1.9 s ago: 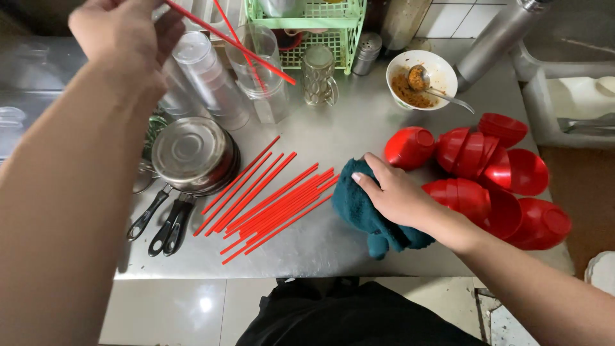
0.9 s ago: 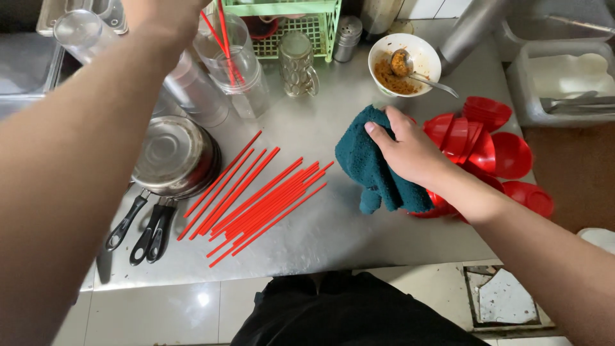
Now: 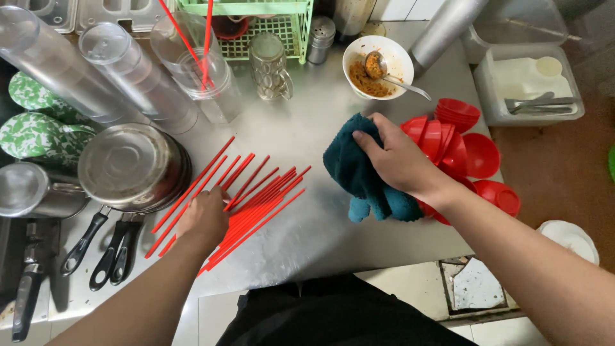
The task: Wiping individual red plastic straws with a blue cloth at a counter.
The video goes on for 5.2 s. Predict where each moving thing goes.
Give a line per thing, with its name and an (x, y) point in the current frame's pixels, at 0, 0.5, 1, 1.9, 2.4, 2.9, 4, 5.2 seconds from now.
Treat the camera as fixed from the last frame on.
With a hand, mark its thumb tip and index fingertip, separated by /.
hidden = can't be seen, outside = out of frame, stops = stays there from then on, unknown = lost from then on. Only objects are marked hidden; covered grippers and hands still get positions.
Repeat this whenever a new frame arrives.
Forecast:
teal blue cloth: (361, 168) (348, 172) (302, 142) (331, 97) (281, 178) (304, 215) (316, 214) (293, 167)
red plastic straw: (240, 190) (256, 124) (325, 97) (346, 114) (288, 144) (303, 195) (254, 122) (297, 117)
left hand: (220, 213)/(224, 199) (243, 170)/(245, 157) (297, 154)/(297, 144) (313, 169)/(318, 172) (248, 75)/(259, 74) (260, 132)/(256, 136) (201, 66)/(214, 58) (273, 58)/(262, 47)
right hand: (354, 134)/(354, 136) (357, 127)/(347, 127) (327, 96)/(302, 99) (373, 37)/(338, 50) (258, 114)/(248, 115) (273, 172)/(273, 174) (287, 184)/(289, 174) (294, 108)/(279, 106)

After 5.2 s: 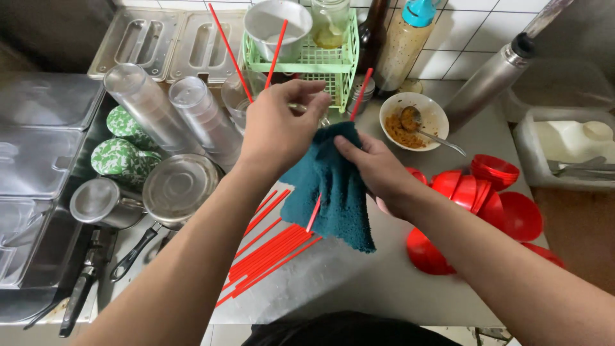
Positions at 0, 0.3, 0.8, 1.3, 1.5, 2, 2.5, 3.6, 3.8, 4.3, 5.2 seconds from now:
teal blue cloth: (332, 187) (356, 153) (377, 130) (376, 143) (400, 121) (397, 130) (337, 205) (349, 236) (349, 239) (349, 237) (347, 232)
red plastic straw: (339, 149) (368, 134) (370, 138) (373, 140) (385, 137) (413, 109) (324, 118) (315, 166) (314, 171) (309, 164) (314, 148)
left hand: (328, 102)/(320, 95) (324, 175)/(317, 176) (333, 165)/(349, 188) (342, 166)/(356, 188) (341, 170)/(352, 186) (349, 161)/(352, 172) (317, 96)/(321, 95) (297, 132)/(296, 133) (296, 134)/(290, 138) (289, 123)/(286, 129) (295, 118)/(300, 113)
right hand: (338, 140)/(326, 138) (377, 117)/(355, 121) (405, 100)/(373, 105) (412, 100)/(379, 106) (434, 90)/(399, 94) (422, 93)/(390, 101) (332, 141)/(321, 148) (325, 188)/(320, 193) (324, 192)/(318, 195) (328, 190)/(330, 195) (330, 185)/(326, 187)

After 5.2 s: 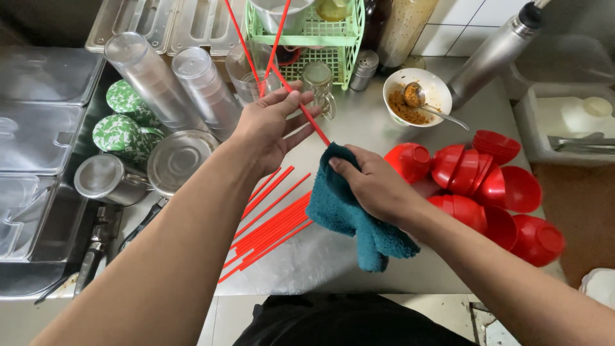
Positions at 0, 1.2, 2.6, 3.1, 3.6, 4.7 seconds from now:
teal blue cloth: (351, 210) (345, 200) (352, 157) (391, 115) (410, 99) (383, 207)
red plastic straw: (315, 125) (336, 155) (358, 170) (380, 153) (335, 89) (246, 31)
left hand: (295, 93)/(299, 88) (314, 105)/(320, 100) (332, 141)/(316, 141) (346, 191)/(350, 224) (312, 156)/(333, 173) outside
right hand: (333, 162)/(329, 165) (334, 162)/(329, 168) (370, 108)/(353, 117) (445, 73)/(409, 81) (458, 64)/(413, 67) (366, 170)/(366, 168)

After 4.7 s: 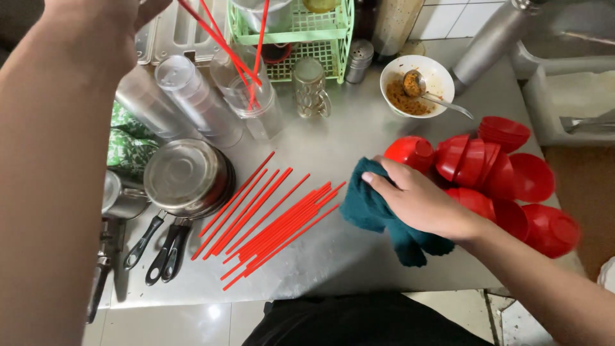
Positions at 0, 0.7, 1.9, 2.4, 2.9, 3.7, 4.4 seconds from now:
teal blue cloth: (384, 213) (381, 160) (391, 151) (374, 159) (334, 184) (331, 210) (333, 173)
red plastic straw: (217, 40) (233, 56) (236, 50) stops
red plastic straw: hidden hidden (299, 202) (312, 119) (288, 75) (300, 118) (338, 146)
left hand: outside (208, 7)/(211, 14) (288, 210)/(293, 197) (305, 100)/(302, 86) (280, 23)/(285, 29) (298, 89)/(303, 92) (320, 182)/(314, 194)
right hand: (364, 174)/(365, 171) (375, 114)/(369, 122) (391, 108)/(381, 119) (371, 112)/(356, 128) (326, 136)/(319, 146) (316, 157)/(308, 172) (347, 130)/(331, 140)

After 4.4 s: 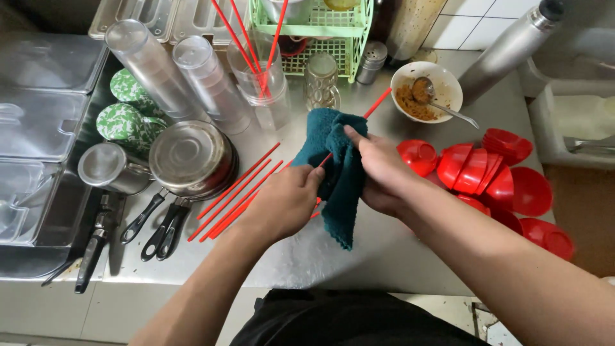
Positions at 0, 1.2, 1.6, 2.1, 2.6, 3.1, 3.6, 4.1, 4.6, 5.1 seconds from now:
teal blue cloth: (334, 168) (319, 166) (312, 183) (334, 191) (372, 191) (353, 180) (352, 191) (342, 173) (370, 151) (352, 180)
red plastic straw: (341, 142) (320, 151) (319, 157) (333, 110) (367, 116) (365, 135) (342, 110) (357, 138) (418, 106) (387, 132)
left hand: (321, 175)/(314, 187) (307, 181)/(312, 205) (287, 100)/(293, 113) (330, 69)/(326, 65) (350, 74)/(348, 74) (362, 76)/(357, 73) (345, 68)/(340, 66) (357, 72)/(357, 74) (354, 150)/(334, 149) (324, 178)/(329, 198)
right hand: (351, 128)/(335, 137) (339, 127)/(326, 137) (317, 129)/(309, 142) (338, 143)/(329, 154) (367, 140)/(363, 154) (362, 135)/(351, 147) (351, 136)/(345, 148) (348, 125)/(337, 137) (388, 116)/(365, 126) (375, 147)/(354, 151)

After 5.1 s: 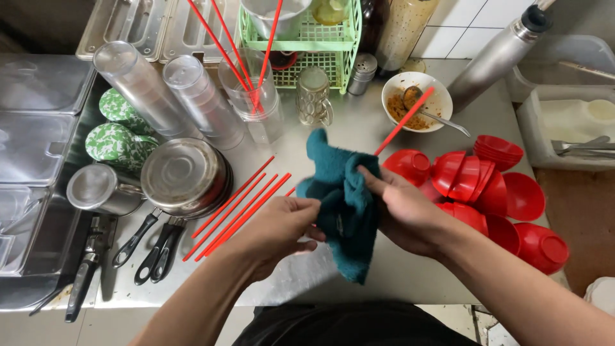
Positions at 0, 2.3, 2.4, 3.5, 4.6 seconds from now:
teal blue cloth: (344, 200) (354, 166) (355, 163) (386, 169) (342, 160)
red plastic straw: (377, 154) (216, 74) stops
red plastic straw: hidden (251, 220) (251, 220) (259, 202) (359, 114)
right hand: (365, 166)/(344, 170) (367, 126)/(350, 132) (370, 123)/(356, 128) (403, 123)/(386, 135) (363, 115)/(337, 138)

